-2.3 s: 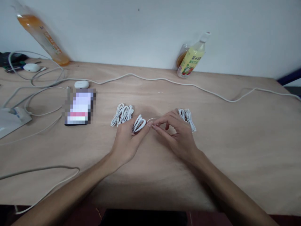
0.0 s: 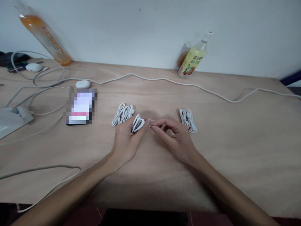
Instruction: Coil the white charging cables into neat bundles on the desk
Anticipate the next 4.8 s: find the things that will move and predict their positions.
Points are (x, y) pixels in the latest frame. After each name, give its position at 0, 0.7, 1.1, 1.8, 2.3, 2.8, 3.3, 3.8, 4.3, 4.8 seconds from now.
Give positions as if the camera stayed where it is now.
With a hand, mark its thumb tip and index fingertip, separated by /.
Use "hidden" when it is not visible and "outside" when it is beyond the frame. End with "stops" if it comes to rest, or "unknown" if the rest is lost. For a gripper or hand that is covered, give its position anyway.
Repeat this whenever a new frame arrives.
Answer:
thin white twist tie: (151, 122) (152, 122) (152, 121) (153, 124) (151, 124) (151, 125) (151, 125) (151, 125) (152, 123) (160, 119)
left hand: (149, 121)/(149, 127) (149, 120)/(152, 127) (150, 120)/(152, 127) (150, 121)/(151, 127) (150, 118)/(149, 124) (150, 118)/(148, 126) (150, 118)/(148, 125) (150, 119)/(150, 124) (149, 119)/(148, 125) (151, 122)/(151, 121)
right hand: (153, 127)/(150, 129) (152, 125)/(151, 129) (152, 126)/(150, 130) (152, 128)/(149, 133) (152, 128)/(148, 130) (152, 129)/(149, 132) (152, 128)/(149, 131) (154, 124)/(156, 128) (152, 125)/(153, 129) (161, 120)/(160, 125)

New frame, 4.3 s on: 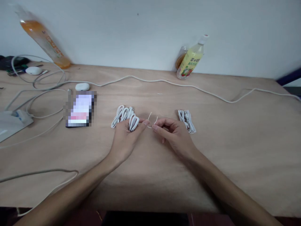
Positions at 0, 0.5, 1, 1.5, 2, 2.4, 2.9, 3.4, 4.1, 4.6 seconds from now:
white USB charging cable: (134, 123) (139, 124) (146, 131) (149, 136) (148, 124) (149, 123) (151, 124) (150, 124) (149, 125) (148, 129)
thin white twist tie: (151, 125) (159, 121) (157, 118) stops
left hand: (148, 121)/(147, 126) (150, 124)/(150, 122) (146, 119)/(153, 126) (154, 122)/(154, 139) (154, 125)/(150, 118) (154, 125)/(149, 114) (155, 126)/(151, 117) (155, 126)/(152, 122) (154, 122)/(145, 118) (149, 124)/(141, 124)
right hand: (151, 126)/(153, 130) (160, 121)/(159, 126) (159, 121)/(157, 120) (153, 128)/(151, 129) (156, 123)/(155, 126) (155, 124)/(153, 125) (157, 122)/(158, 123) (154, 125)/(156, 129) (152, 125)/(153, 129) (152, 124)/(154, 128)

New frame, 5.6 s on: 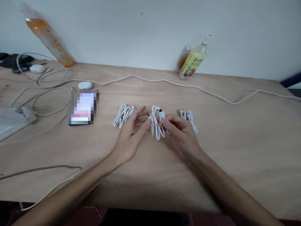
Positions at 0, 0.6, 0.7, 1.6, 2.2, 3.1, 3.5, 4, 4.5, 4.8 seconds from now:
white USB charging cable: (157, 123) (156, 125) (155, 125) (158, 126) (161, 126) (159, 128) (164, 126) (160, 127) (155, 125) (154, 125)
left hand: (152, 120)/(151, 107) (155, 122)/(150, 115) (156, 123)/(149, 116) (155, 123)/(153, 115) (156, 125)/(153, 122) (156, 122)/(155, 125) (154, 118)/(162, 117) (159, 124)/(159, 123) (162, 129)/(156, 125) (162, 130)/(157, 126)
right hand: (161, 121)/(160, 126) (160, 119)/(158, 122) (159, 119)/(157, 124) (162, 114)/(161, 122) (164, 115)/(162, 123) (158, 119)/(155, 127) (169, 114)/(162, 120) (164, 116)/(157, 122) (156, 125)/(152, 133) (155, 129)/(153, 137)

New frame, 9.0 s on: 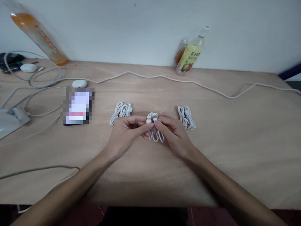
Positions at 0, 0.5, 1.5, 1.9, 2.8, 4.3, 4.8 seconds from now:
left hand: (156, 126)/(156, 121) (155, 125)/(156, 121) (156, 126)/(155, 123) (157, 125)/(154, 125) (157, 124)/(153, 120) (157, 122)/(150, 118) (152, 117)/(155, 113)
right hand: (154, 121)/(156, 136) (154, 121)/(157, 135) (154, 120)/(157, 135) (153, 121)/(156, 135) (154, 120)/(154, 134) (158, 115)/(157, 132) (168, 108)/(165, 123)

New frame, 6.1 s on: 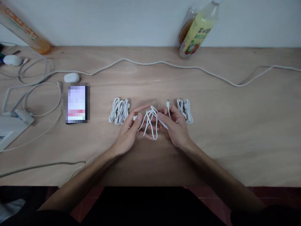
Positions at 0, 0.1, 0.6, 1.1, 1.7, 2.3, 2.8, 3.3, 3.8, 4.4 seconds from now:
left hand: (145, 114)/(150, 106) (145, 115)/(150, 107) (149, 119)/(155, 115) (146, 117)/(154, 119) (141, 114)/(157, 116) (146, 117)/(152, 117) (147, 119)/(155, 119) (148, 120)/(157, 114) (149, 120)/(150, 119) (145, 114)/(157, 108)
right hand: (156, 113)/(164, 116) (153, 116)/(164, 118) (154, 116)/(165, 119) (152, 121)/(163, 124) (157, 113)/(167, 117) (157, 115)/(167, 117) (158, 115)/(168, 117) (158, 114)/(168, 117) (155, 116)/(167, 119) (159, 113)/(170, 115)

